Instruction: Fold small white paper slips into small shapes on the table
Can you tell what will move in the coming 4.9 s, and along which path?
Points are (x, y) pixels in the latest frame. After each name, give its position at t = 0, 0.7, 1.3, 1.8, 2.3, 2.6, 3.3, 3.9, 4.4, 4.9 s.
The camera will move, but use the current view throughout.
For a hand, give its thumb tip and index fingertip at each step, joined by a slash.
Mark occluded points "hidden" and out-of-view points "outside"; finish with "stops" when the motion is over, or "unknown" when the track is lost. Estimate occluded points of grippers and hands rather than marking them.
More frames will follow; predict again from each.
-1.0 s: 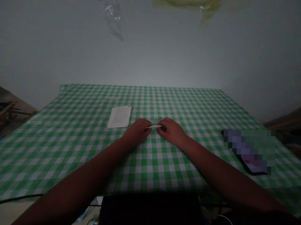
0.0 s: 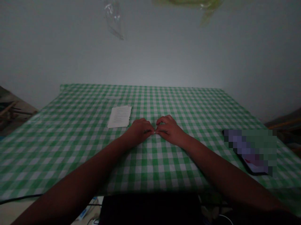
right hand: (157, 132)/(156, 134) (158, 130)/(160, 130) (159, 128)/(159, 126) (155, 131)/(157, 131) (153, 134)/(157, 130) (154, 135)/(157, 130) (154, 136)/(157, 130) (157, 136)/(158, 132) (158, 135)/(159, 132) (156, 131)/(155, 128)

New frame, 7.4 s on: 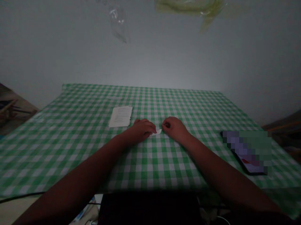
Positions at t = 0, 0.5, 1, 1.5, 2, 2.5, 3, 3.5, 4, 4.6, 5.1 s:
narrow folded white paper slip: (157, 132) (157, 132) (157, 132) (156, 132) (151, 129) (160, 116) (159, 114) stops
white printed paper slip: (121, 116) (121, 116) (121, 116) (121, 116) (121, 116) (121, 116) (124, 116) (124, 116) (128, 115) (150, 130) (151, 135)
left hand: (151, 133)/(156, 134) (151, 134)/(156, 135) (152, 135)/(156, 135) (152, 133)/(153, 131) (149, 127)/(148, 126) (142, 122)/(138, 118) (133, 120)/(136, 119) (129, 119)/(133, 117) (132, 117)/(139, 114) (149, 127)/(154, 125) (147, 133)/(153, 131)
right hand: (162, 127)/(163, 128) (163, 129)/(164, 130) (162, 128)/(164, 129) (163, 127)/(164, 127) (156, 137)/(152, 134) (157, 130)/(157, 124) (158, 129)/(157, 121) (157, 130)/(156, 122) (156, 131)/(155, 121) (158, 130)/(155, 130) (162, 138)/(155, 134)

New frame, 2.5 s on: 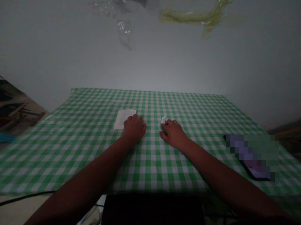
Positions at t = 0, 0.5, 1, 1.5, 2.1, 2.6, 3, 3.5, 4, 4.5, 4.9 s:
white printed paper slip: (126, 119) (128, 119) (129, 119) (133, 118) (154, 133) (155, 138) (156, 132) (159, 135) (157, 132) stops
left hand: (145, 124)/(142, 121) (137, 123)/(140, 121) (133, 122)/(137, 120) (136, 120)/(143, 117) (153, 130)/(157, 127) (150, 135)/(156, 134) (152, 135)/(155, 132) (153, 141)/(160, 137) (152, 134)/(154, 133) stops
right hand: (160, 132)/(160, 127) (161, 132)/(161, 124) (161, 132)/(160, 125) (159, 134)/(159, 124) (162, 133)/(158, 133) (165, 141)/(158, 137) (164, 138)/(160, 139) (164, 131)/(161, 131) (160, 137)/(156, 133) (161, 140)/(157, 134) (163, 141)/(156, 136)

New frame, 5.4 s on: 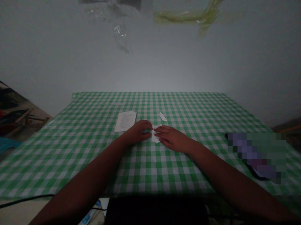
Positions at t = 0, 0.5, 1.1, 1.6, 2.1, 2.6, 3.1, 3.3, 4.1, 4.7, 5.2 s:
left hand: (150, 135)/(153, 130) (150, 135)/(152, 130) (150, 135)/(153, 128) (153, 136)/(154, 129) (154, 137)/(154, 130) (153, 140)/(154, 129) (153, 140)/(155, 129) (154, 139)/(155, 128) (155, 136)/(155, 129) (152, 136)/(155, 130) (154, 138)/(157, 131)
right hand: (160, 140)/(154, 137) (157, 140)/(153, 134) (157, 141)/(153, 134) (157, 141)/(153, 135) (157, 138)/(152, 134) (159, 138)/(157, 134) (163, 131)/(160, 130) (162, 131)/(160, 129) (163, 132)/(160, 130) (162, 136)/(160, 129) (162, 136)/(160, 129)

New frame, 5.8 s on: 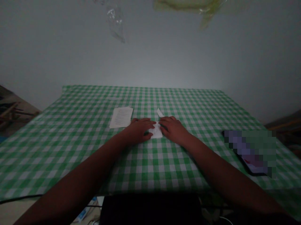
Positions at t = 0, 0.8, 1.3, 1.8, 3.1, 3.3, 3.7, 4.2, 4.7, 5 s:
left hand: (152, 135)/(155, 129) (151, 135)/(156, 128) (156, 141)/(160, 132) (157, 142)/(159, 133) (157, 142)/(159, 133) (157, 142)/(160, 131) (157, 142)/(160, 131) (156, 142)/(158, 132) (155, 137)/(155, 128) (155, 137)/(155, 128)
right hand: (161, 128)/(158, 124) (166, 137)/(167, 140) (165, 136)/(165, 137) (165, 126)/(165, 127) (166, 128)/(166, 130) (165, 134)/(167, 135) (165, 130)/(166, 132) (165, 126)/(165, 127) (161, 128)/(160, 128) (163, 135)/(162, 137)

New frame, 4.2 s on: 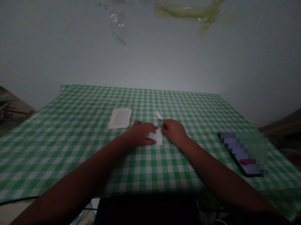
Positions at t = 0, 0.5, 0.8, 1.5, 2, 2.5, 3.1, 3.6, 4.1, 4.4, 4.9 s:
white printed paper slip: (157, 136) (154, 131) (153, 131) (154, 134) stops
right hand: (163, 127)/(163, 129) (159, 129)/(158, 129) (161, 136)/(160, 138) (161, 137)/(160, 137) (162, 139)/(161, 140) (162, 141)/(162, 142) (162, 141)/(161, 142) (162, 142)/(161, 143) (161, 129)/(162, 131) (162, 135)/(162, 136) (162, 128)/(162, 129)

